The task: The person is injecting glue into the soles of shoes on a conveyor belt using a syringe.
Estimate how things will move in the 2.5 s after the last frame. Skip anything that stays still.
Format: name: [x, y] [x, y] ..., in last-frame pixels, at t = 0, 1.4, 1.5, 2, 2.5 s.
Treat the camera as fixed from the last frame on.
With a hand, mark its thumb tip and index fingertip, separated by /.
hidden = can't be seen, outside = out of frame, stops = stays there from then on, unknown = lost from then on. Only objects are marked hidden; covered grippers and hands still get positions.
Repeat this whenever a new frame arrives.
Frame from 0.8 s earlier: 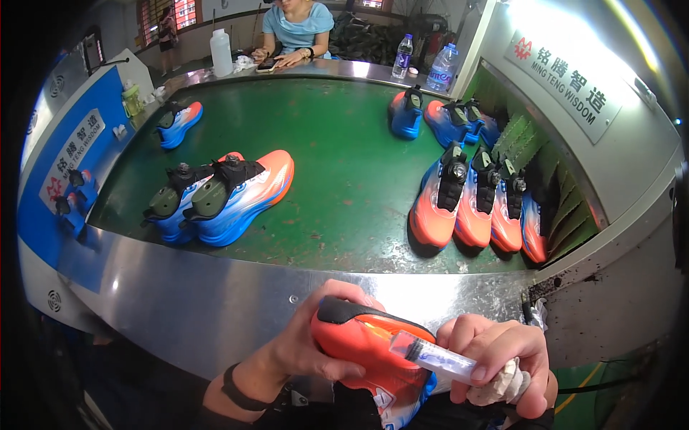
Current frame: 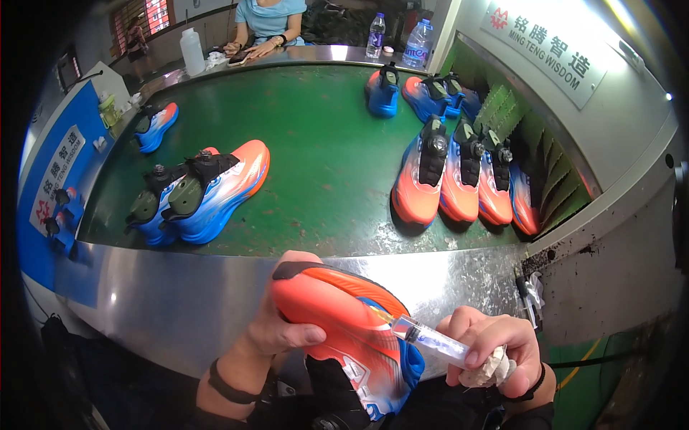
orange and blue sneaker: [353, 344] [298, 336] [281, 337] [308, 349] [347, 353]
clear glue syringe: [433, 342] [441, 384] [433, 378] [403, 375] [420, 412]
crumpled white rag: [489, 369] [464, 401] [455, 400] [419, 403] outside
left hand: [325, 341]/[323, 263] [236, 264]/[254, 253] [218, 281]/[234, 271] [269, 410]/[274, 376] outside/[349, 387]
right hand: [529, 394]/[466, 369] [470, 422]/[454, 400] [456, 422]/[444, 397] [415, 425]/[411, 396] outside

